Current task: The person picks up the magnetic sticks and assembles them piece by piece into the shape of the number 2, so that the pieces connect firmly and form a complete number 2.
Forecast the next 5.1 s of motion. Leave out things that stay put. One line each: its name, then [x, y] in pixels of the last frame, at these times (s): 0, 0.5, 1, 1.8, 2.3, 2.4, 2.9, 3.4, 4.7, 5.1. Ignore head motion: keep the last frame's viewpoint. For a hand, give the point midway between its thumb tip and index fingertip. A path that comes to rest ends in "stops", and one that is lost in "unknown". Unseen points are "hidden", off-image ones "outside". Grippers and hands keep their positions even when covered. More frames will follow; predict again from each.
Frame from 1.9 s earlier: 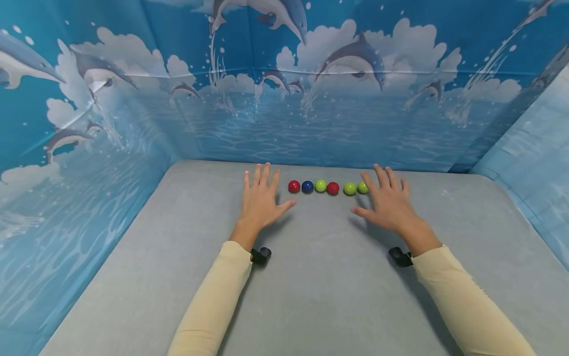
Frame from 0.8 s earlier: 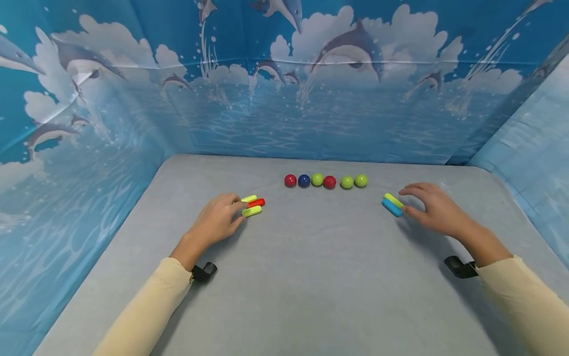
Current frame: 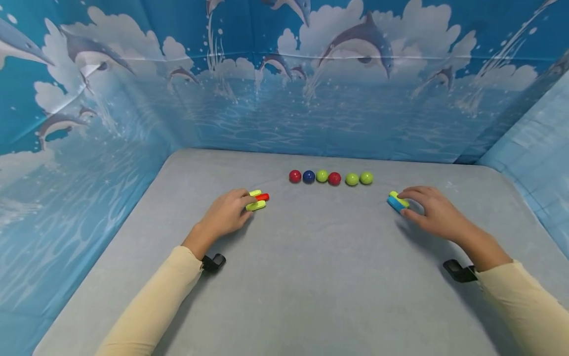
yellow-green magnetic stick: [256, 206] [257, 206] [255, 207] [273, 208] [307, 207] [313, 207] [317, 209] stops
left hand: [264, 209] [265, 208] [264, 210] [283, 208] [317, 206] [321, 206] [326, 209] stops
right hand: [408, 206] [398, 209] [392, 211] [386, 213] [380, 214] [380, 214] [378, 212] [380, 186] [374, 177] [381, 180]

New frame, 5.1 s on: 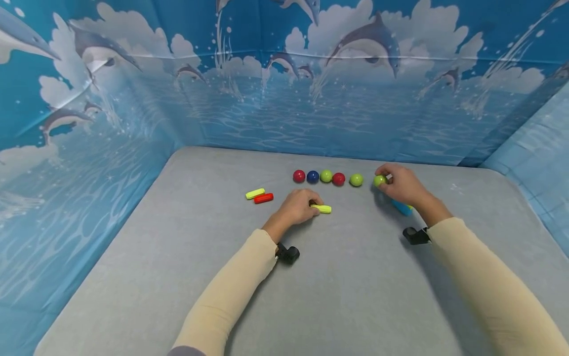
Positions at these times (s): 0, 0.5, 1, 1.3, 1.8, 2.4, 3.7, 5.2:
green magnetic ball: [380, 182] [364, 196] [343, 209] stops
left hand: [330, 209] [329, 209] [330, 209] [330, 209] [330, 208] [335, 206] [333, 206] [308, 173]
right hand: [386, 180] [369, 195] [350, 208] stops

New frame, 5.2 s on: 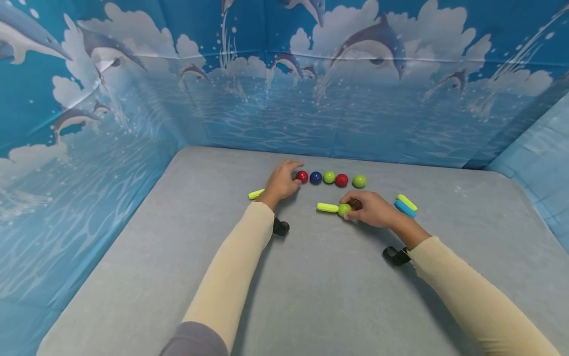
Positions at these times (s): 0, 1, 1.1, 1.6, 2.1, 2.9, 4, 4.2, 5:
red magnetic ball: [302, 177] [300, 178] [299, 178] [293, 177] [294, 201] [295, 208] [304, 206] [305, 205] [311, 206]
left hand: [311, 174] [310, 176] [309, 175] [305, 175] [305, 202] [308, 209] [317, 206] [318, 205] [324, 206]

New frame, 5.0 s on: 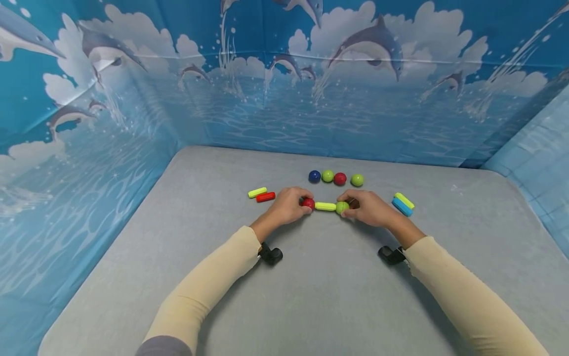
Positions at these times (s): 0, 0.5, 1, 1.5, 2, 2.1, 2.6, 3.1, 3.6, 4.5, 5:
blue magnetic stick: [402, 207] [402, 207] [402, 207] [402, 207] [400, 205] [400, 206] [398, 205] [395, 208] [390, 210] [351, 219] [350, 213]
right hand: [347, 209] [347, 209] [357, 208] [412, 199] [410, 206] [409, 207] [408, 209] [400, 207] [395, 208] [359, 212] [357, 208]

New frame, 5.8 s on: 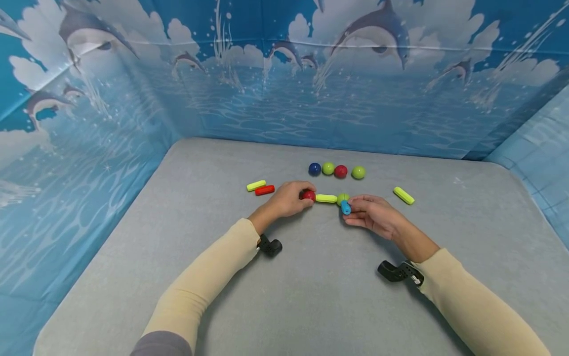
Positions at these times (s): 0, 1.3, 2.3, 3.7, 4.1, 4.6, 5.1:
green magnetic ball: [358, 172] [358, 172] [358, 172] [359, 175] [360, 175] [362, 174] [369, 178]
right hand: [356, 203] [371, 199] [376, 190] [368, 173] [369, 171] [371, 172] [377, 178]

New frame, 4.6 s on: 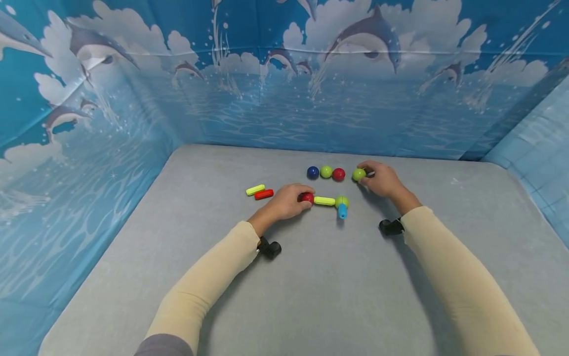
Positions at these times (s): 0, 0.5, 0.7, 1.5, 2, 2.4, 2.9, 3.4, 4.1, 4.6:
green magnetic ball: [358, 175] [366, 179] [370, 186] [358, 221] [348, 220] [344, 222] [345, 230] stops
right hand: [367, 174] [373, 179] [379, 185] [366, 223] [357, 221] [352, 222] [354, 231] stops

